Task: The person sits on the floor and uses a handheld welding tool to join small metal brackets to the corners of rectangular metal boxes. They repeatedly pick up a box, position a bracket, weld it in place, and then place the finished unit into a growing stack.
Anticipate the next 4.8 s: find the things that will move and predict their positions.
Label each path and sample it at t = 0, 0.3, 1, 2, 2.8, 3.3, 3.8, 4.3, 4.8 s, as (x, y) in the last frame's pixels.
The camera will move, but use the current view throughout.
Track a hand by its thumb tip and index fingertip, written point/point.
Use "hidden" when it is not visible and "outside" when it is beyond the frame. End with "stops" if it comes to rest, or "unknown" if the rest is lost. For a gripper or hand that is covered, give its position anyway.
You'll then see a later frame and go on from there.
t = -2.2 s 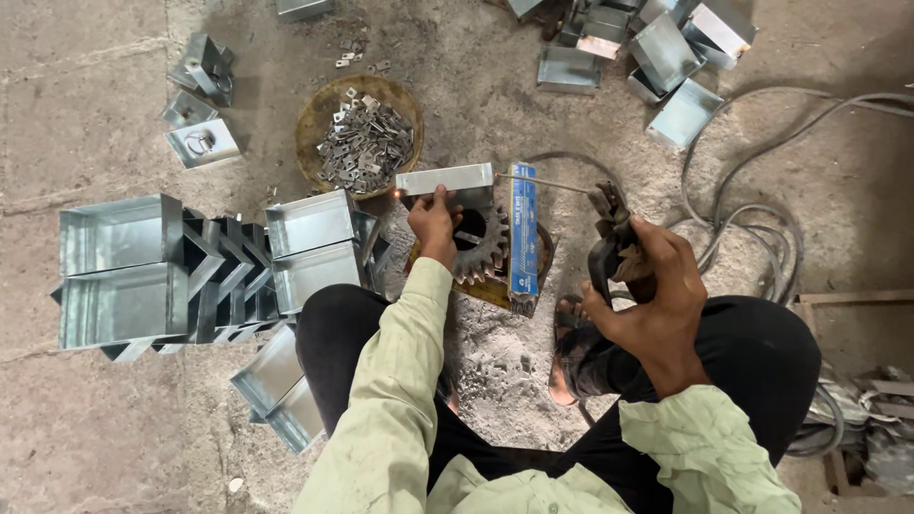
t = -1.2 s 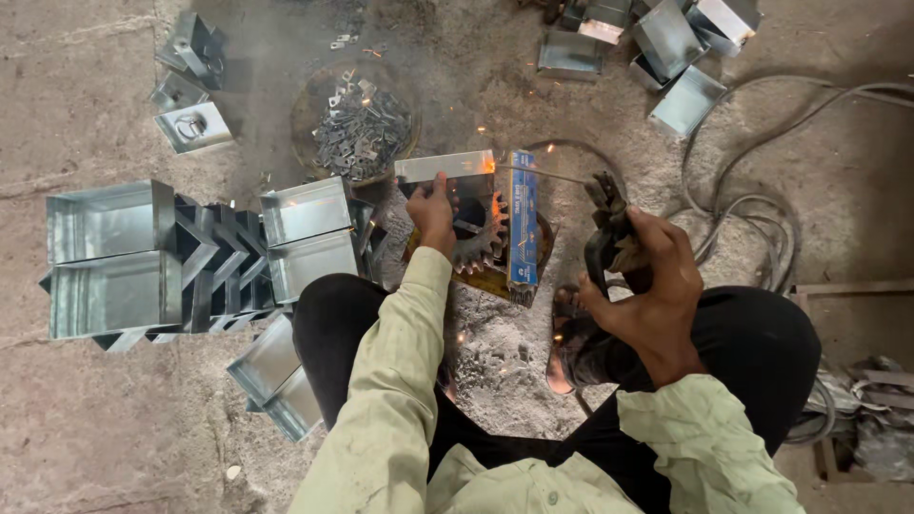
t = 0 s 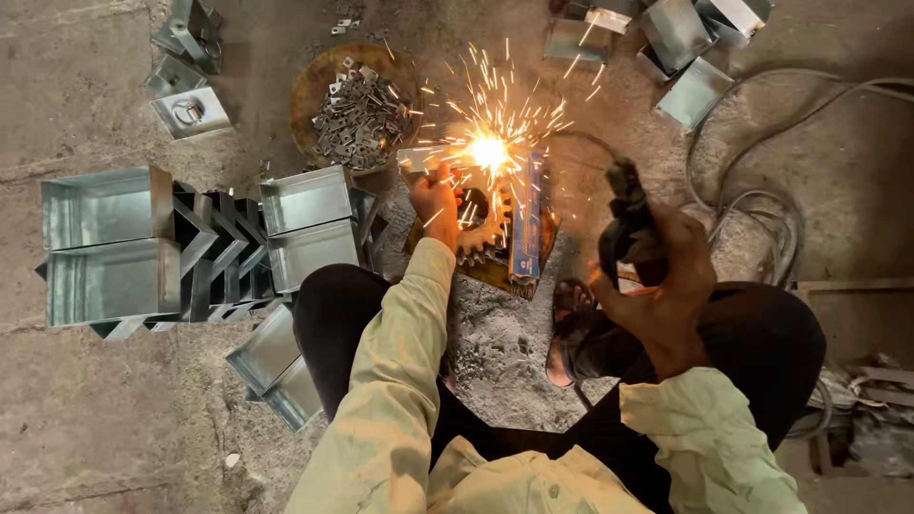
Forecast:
black welding electrode holder with rod: (630, 223) (647, 223) (763, 211) (644, 214) (632, 221) (613, 204) (599, 219) (592, 221) (586, 221)
rectangular galvanized metal box: (446, 166) (452, 168) (481, 34) hidden hidden hidden hidden hidden hidden
rectangular galvanized metal box: (297, 394) (297, 394) (297, 394) (307, 402) (131, 305) (440, 201) (443, 173) stops
left hand: (445, 164)/(448, 172) (446, 165)/(448, 171) (501, 53)/(498, 29) (346, 403)/(346, 398) (191, 289)/(131, 268) (452, 211)/(461, 176) (440, 170)/(447, 146) (395, 125)/(384, 89) (384, 119)/(384, 96)
right hand: (599, 260)/(640, 209) (610, 259)/(669, 205) (698, 231)/(796, 193) (600, 248)/(661, 203) (579, 242)/(659, 191) (564, 233)/(636, 178) (562, 246)/(626, 190) (559, 252)/(607, 194) (556, 254)/(600, 197)

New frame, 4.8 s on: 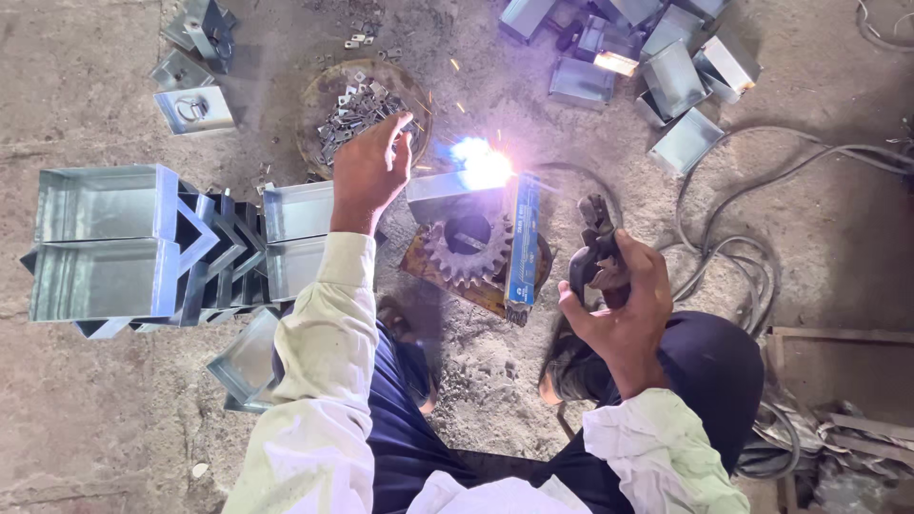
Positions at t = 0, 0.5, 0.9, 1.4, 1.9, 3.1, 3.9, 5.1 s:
black welding electrode holder with rod: (601, 254) (602, 251) (609, 253) (604, 256) (612, 261) (629, 254) (611, 265) (615, 260)
left hand: (405, 136)/(407, 114) (398, 135)/(399, 112) (399, 136)/(399, 114) (404, 137)/(403, 117) (415, 147)/(419, 128) (453, 185)/(453, 186) (445, 183)/(446, 188) (445, 181)/(446, 190)
right hand: (569, 284)/(618, 233) (565, 283)/(617, 231) (572, 279)/(628, 237) (569, 282)/(624, 236) (572, 287)/(625, 239) (588, 280)/(654, 238) (579, 295)/(630, 242) (584, 292)/(634, 239)

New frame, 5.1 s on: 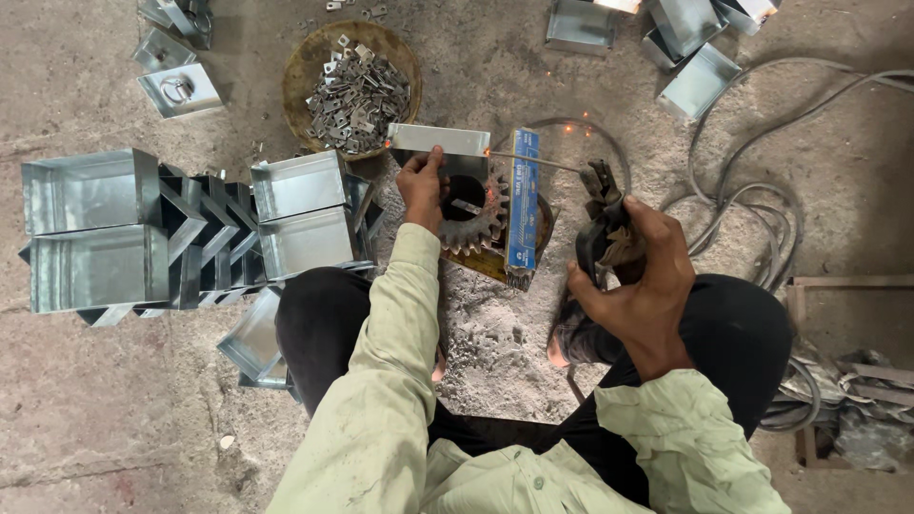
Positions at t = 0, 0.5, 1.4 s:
black welding electrode holder with rod: (610, 224) (613, 222) (650, 215)
rectangular galvanized metal box: (438, 148) (433, 155) (424, 167)
left hand: (437, 147)/(439, 156) (437, 146)/(436, 154) (440, 202)/(443, 192)
right hand: (578, 259)/(629, 200) (576, 260)/(629, 201) (604, 246)/(678, 194)

